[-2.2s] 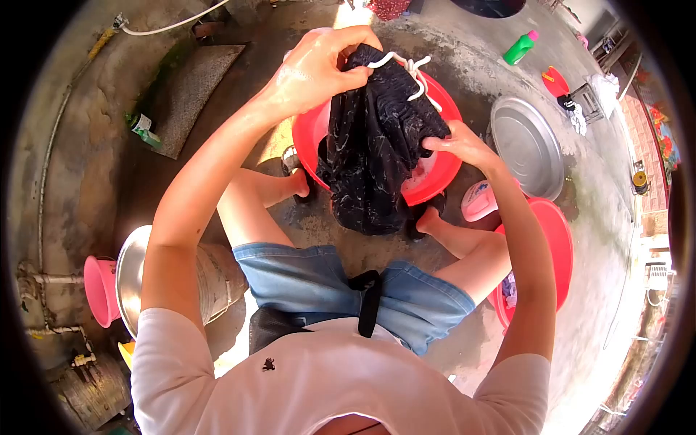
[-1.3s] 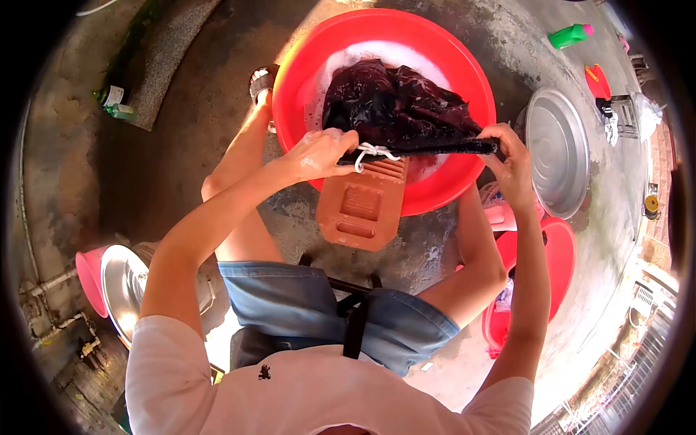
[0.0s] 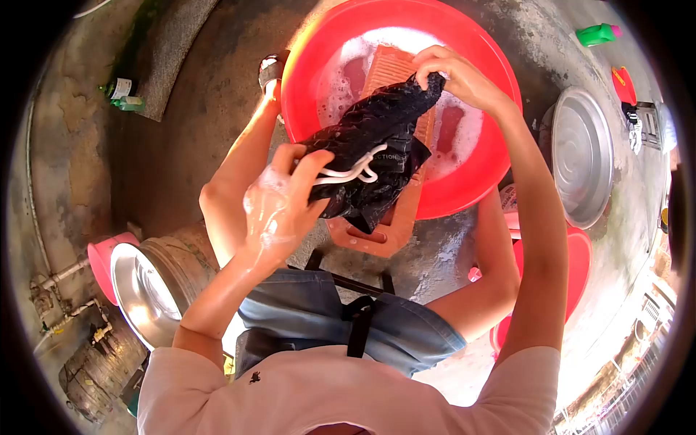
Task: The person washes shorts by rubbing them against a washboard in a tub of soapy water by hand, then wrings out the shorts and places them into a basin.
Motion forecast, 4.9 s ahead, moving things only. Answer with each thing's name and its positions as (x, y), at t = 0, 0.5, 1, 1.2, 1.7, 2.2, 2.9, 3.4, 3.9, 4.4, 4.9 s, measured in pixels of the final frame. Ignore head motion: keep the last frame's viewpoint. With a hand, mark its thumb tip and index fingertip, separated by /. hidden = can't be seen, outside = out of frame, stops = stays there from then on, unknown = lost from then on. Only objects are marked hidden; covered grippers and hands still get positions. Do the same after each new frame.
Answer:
black shorts with white drawstring: (370, 147) (361, 134) (355, 140) (365, 135) (376, 135) (368, 138) (366, 141) (374, 134) (382, 145) (388, 172) (386, 182)
left hand: (320, 194)/(325, 157) (391, 193)/(404, 165) (384, 194)/(398, 170) (380, 193)/(394, 171) (414, 166)/(409, 158) (362, 193)/(370, 170) (361, 195)/(373, 174) (371, 167)/(370, 158) (351, 174)/(349, 159) (286, 131)/(290, 107) (334, 185)/(334, 139)
right hand: (444, 79)/(428, 77) (401, 105)/(404, 93) (380, 133)/(391, 132) (400, 100)/(410, 104) (420, 92)/(428, 87) (401, 104)/(411, 108) (390, 99)/(397, 102) (395, 89)/(401, 87) (438, 117)/(437, 114) (482, 159)/(478, 147) (439, 221)/(457, 140)

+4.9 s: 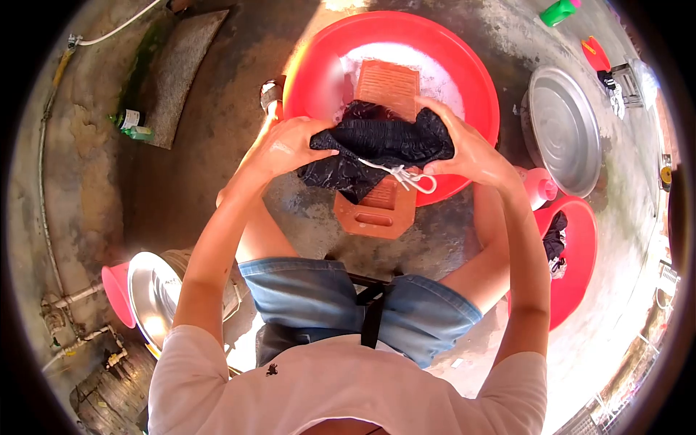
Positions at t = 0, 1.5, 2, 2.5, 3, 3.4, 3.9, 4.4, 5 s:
black shorts with white drawstring: (375, 147) (381, 141) (363, 134) (377, 139) (376, 139) (409, 76) (391, 94) (385, 121) (377, 144)
left hand: (335, 159)/(332, 125) (336, 78)/(330, 84) (378, 130)/(372, 120) (351, 107)/(386, 110) (381, 144)/(379, 130) (462, 12)/(461, 4) (395, 173)/(382, 154) (360, 147)/(367, 158) (403, 187)/(373, 200)
right hand: (422, 167)/(420, 101) (436, 110)/(440, 105) (369, 113)/(380, 121) (394, 137)/(408, 112) (395, 120)/(403, 124) (482, 23)/(434, 10) (406, 162)/(396, 154) (377, 174)/(379, 156) (397, 150)/(403, 142)

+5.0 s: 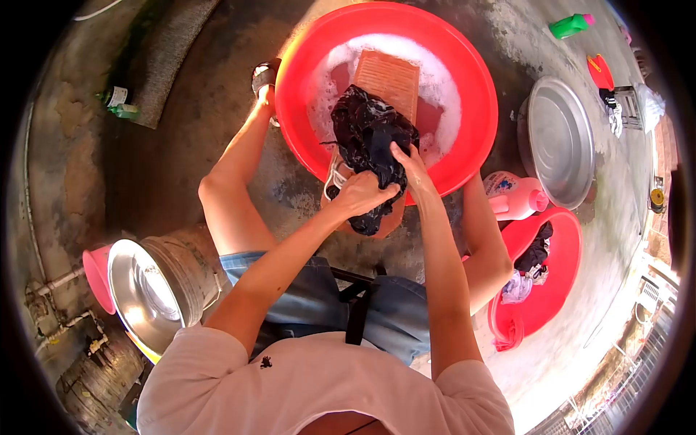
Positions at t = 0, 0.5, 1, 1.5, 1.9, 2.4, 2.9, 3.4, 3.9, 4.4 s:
black shorts with white drawstring: (373, 141) (391, 169) (372, 132) (360, 106) (378, 149) (375, 152) (370, 144) (384, 162) (370, 187) (392, 161)
left hand: (396, 188)/(364, 199) (356, 114)/(376, 117) (326, 107)/(360, 104) (322, 93)/(368, 94) (377, 139)/(379, 131) (360, 122)/(378, 127) (360, 105)/(368, 107) (363, 102)/(374, 108) (370, 135)/(358, 130) (362, 85)/(373, 70)
right hand: (393, 148)/(399, 140) (408, 175)/(386, 148) (369, 199)/(423, 154) (389, 178)/(428, 136) (393, 137)/(403, 141) (345, 165)/(361, 158) (354, 156)/(368, 135) (362, 143)/(375, 134) (349, 222)/(356, 218) (440, 224)/(438, 227)

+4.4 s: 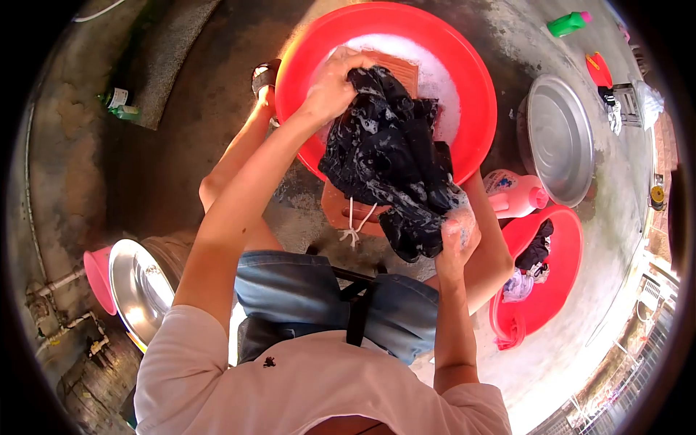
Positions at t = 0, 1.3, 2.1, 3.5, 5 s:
black shorts with white drawstring: (391, 158) (392, 153) (372, 143) (382, 157) (367, 106)
left hand: (361, 83)/(371, 68) (378, 167)/(374, 147) (354, 79)/(366, 85) (348, 98)/(364, 94) (362, 145)/(377, 155)
right hand: (439, 219)/(438, 222) (437, 180)/(445, 175) (365, 171)/(388, 136) (401, 112)/(417, 105) (354, 186)/(366, 166)

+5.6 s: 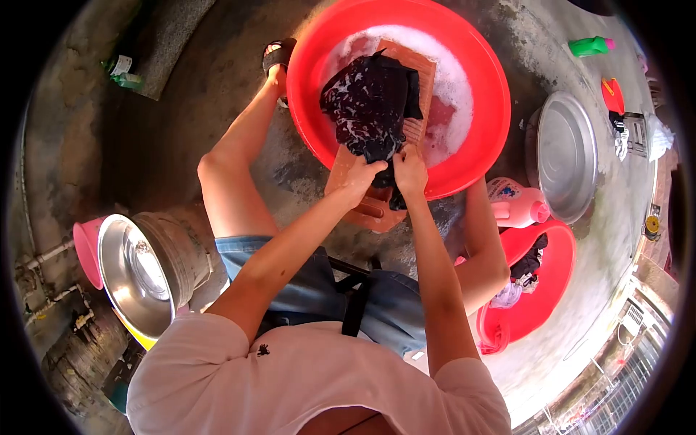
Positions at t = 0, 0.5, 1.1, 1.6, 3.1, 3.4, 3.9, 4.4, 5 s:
black shorts with white drawstring: (372, 109) (372, 121) (414, 133) (411, 107) (415, 144) (415, 122) (371, 159) (375, 160) (571, 98)
left hand: (380, 161)/(381, 152) (365, 143)/(374, 141) (418, 129)/(411, 116) (325, 93)/(326, 91) (413, 98)/(425, 103) (364, 121)/(351, 125) (369, 134)/(379, 119) (351, 170)/(352, 149) (563, 71)/(549, 36)
right hand: (394, 150)/(405, 147) (357, 153)/(370, 152) (450, 131)/(455, 122) (511, 175)/(521, 164) (425, 86)/(430, 95) (450, 171)/(453, 152) (399, 122)/(389, 112) (441, 186)/(444, 170) (577, 126)/(585, 84)

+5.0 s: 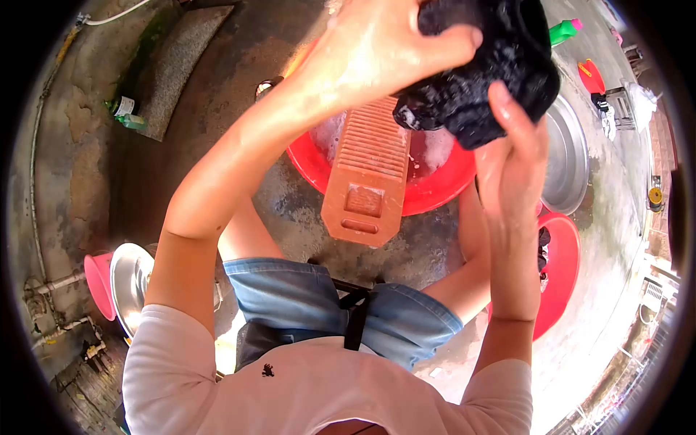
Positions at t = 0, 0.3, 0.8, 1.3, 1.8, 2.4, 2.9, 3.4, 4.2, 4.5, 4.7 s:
black shorts with white drawstring: (484, 71) (376, 156) (375, 169) (374, 170) (371, 186) (374, 170) (367, 183) (368, 190) (413, 87) (380, 141) (380, 141)
left hand: (461, 50)/(450, 27) (353, 236)/(356, 224) (379, 106)/(363, 96) (371, 111)/(371, 120) (374, 153)/(369, 157) (384, 115)/(380, 115) (381, 149)/(376, 147) (379, 155)/(376, 157) (412, 63)/(406, 70) (367, 216)/(362, 216) (364, 118)/(363, 118)
right hand: (491, 90)/(507, 56) (395, 240)/(394, 228) (402, 123)/(411, 124) (393, 118)/(399, 120) (375, 158)/(379, 163) (390, 121)/(393, 123) (385, 152)/(387, 152) (386, 156)/(389, 158) (452, 77)/(436, 91) (372, 212)/(371, 216) (410, 140)/(409, 144)

